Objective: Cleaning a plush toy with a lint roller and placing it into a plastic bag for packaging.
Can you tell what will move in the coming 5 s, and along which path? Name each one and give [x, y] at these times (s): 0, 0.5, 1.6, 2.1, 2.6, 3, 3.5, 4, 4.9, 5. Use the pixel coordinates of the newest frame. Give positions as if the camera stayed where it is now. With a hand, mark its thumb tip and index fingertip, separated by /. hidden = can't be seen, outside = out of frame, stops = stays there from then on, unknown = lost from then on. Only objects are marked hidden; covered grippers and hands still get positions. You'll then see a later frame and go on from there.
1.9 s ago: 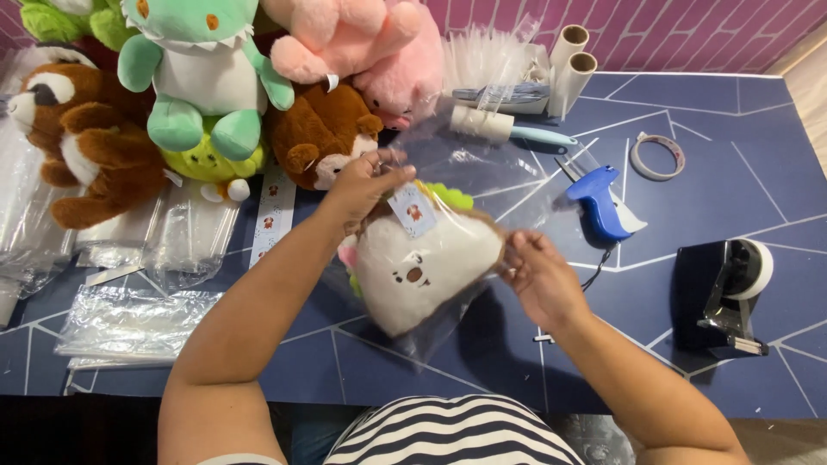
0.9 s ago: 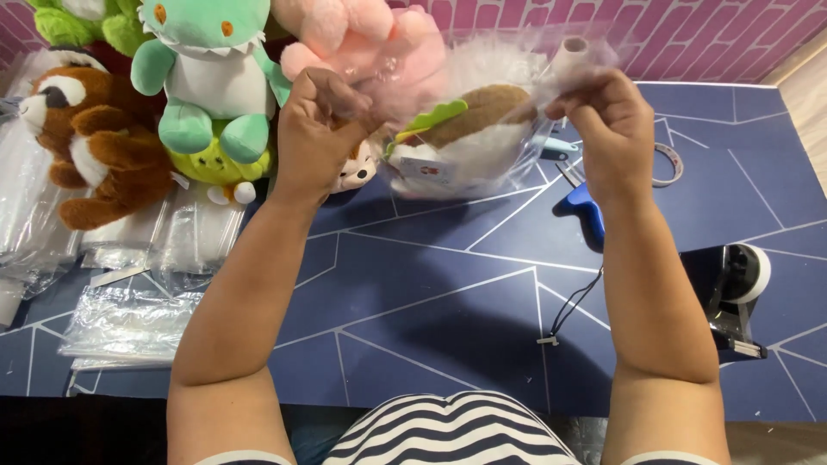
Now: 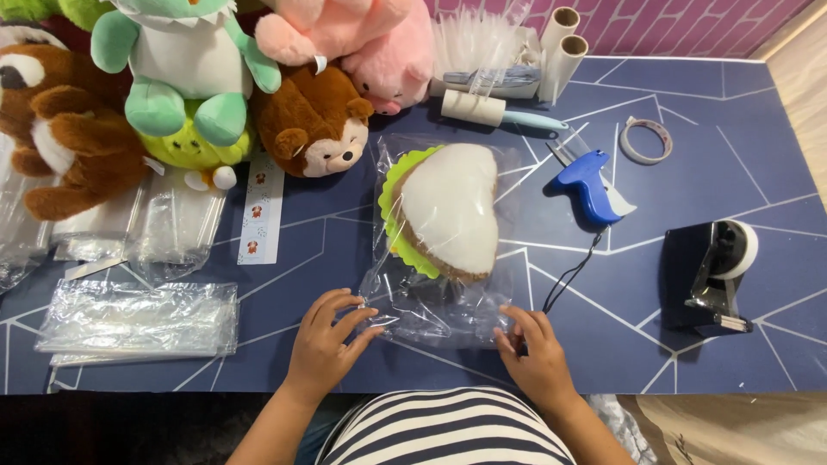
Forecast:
black wrist strap of tagging gun: [567, 278] [567, 278] [567, 278] [567, 278] [567, 278] [571, 273] [565, 255] [573, 259] stops
left hand: [378, 328]/[373, 312] [383, 344]/[396, 344] [385, 348]/[403, 351] [384, 356]/[399, 361] [355, 342]/[367, 328] [362, 311]/[365, 291] [374, 320]/[369, 306] [381, 317]/[368, 299] [350, 323]/[378, 309] [358, 326]/[380, 309]
right hand: [500, 335]/[501, 312] [549, 337]/[522, 320] [365, 157]/[367, 149] [380, 143]/[390, 138] [474, 197]/[479, 186] [550, 304]/[548, 306] [575, 283]/[574, 285] [509, 317]/[513, 298] [545, 319]/[512, 301] [529, 321]/[511, 304]

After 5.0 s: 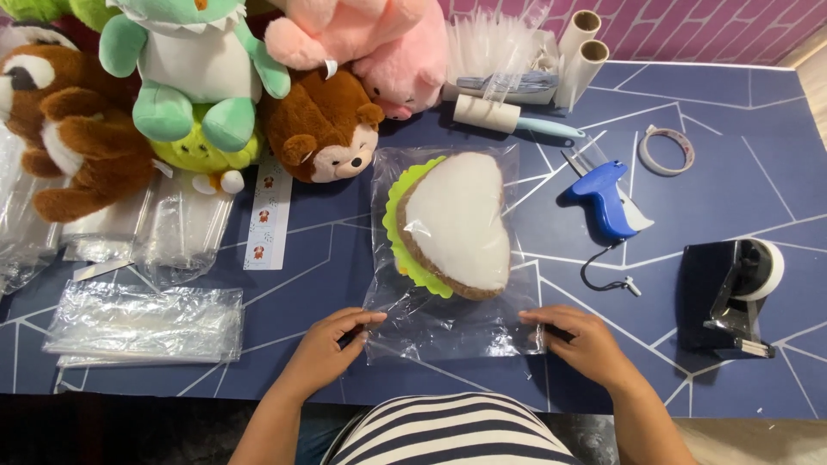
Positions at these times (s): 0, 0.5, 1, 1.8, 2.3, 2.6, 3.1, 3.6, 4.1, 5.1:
left hand: [364, 335]/[387, 318] [374, 323]/[384, 319] [382, 315]/[366, 324] [361, 333]/[389, 314] [381, 322]/[379, 323] [371, 318]/[380, 318] [377, 330]/[380, 312] [373, 305]/[373, 315] [368, 306]/[361, 328] [383, 299]/[369, 297]
right hand: [539, 335]/[522, 316] [531, 322]/[521, 317] [528, 310]/[531, 324] [529, 316]/[520, 315] [528, 318]/[519, 313] [525, 319]/[517, 311] [516, 332]/[518, 310] [519, 311]/[521, 318] [513, 307]/[517, 321] [539, 293]/[555, 295]

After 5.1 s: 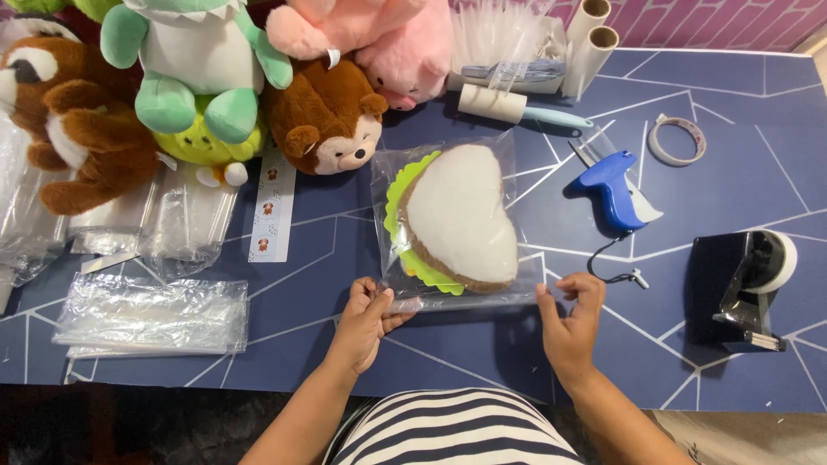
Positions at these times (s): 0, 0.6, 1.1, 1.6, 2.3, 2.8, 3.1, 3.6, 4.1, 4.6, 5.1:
taco plush toy in clear plastic bag: [452, 223] [449, 223] [449, 224] [452, 198] [450, 200] stops
left hand: [388, 290]/[373, 288] [382, 284]/[369, 283] [443, 307]/[459, 315] [456, 268]/[458, 269] [452, 268]/[459, 271] [454, 269]/[461, 271] [453, 268]/[460, 270] [451, 266]/[460, 271] [447, 268]/[455, 272] [444, 266]/[453, 272] [445, 268]/[448, 276]
right hand: [545, 285]/[561, 287] [463, 304]/[457, 301] [460, 306]/[451, 302] [536, 264]/[533, 254] [766, 304]/[746, 320] [790, 364]/[784, 368] [757, 348]/[739, 361] [735, 346]/[732, 362] [473, 264]/[480, 277] [470, 260]/[474, 271] [458, 269]/[483, 257]

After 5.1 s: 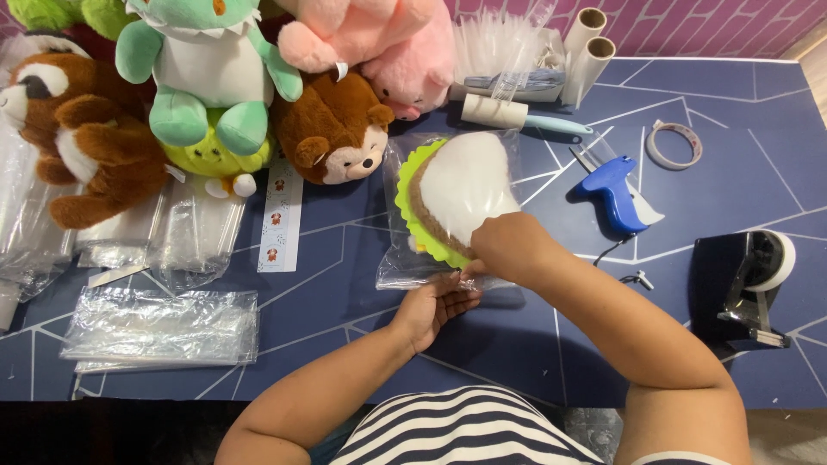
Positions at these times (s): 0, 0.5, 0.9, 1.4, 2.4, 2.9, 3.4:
taco plush toy in clear plastic bag: [456, 205] [455, 205] [456, 205] [462, 206] [489, 232] [470, 239] [555, 242]
left hand: [458, 273]/[461, 280] [457, 274]/[457, 281] [458, 273]/[460, 279] [465, 275]/[473, 277] [409, 261]/[400, 219] [414, 253]/[396, 220] [476, 248]/[447, 191]
right hand: [471, 273]/[495, 260] [475, 263]/[499, 251] [479, 257]/[501, 245] [468, 282]/[475, 277] [584, 171]/[581, 174] [556, 222]/[559, 183] [621, 250]/[633, 215]

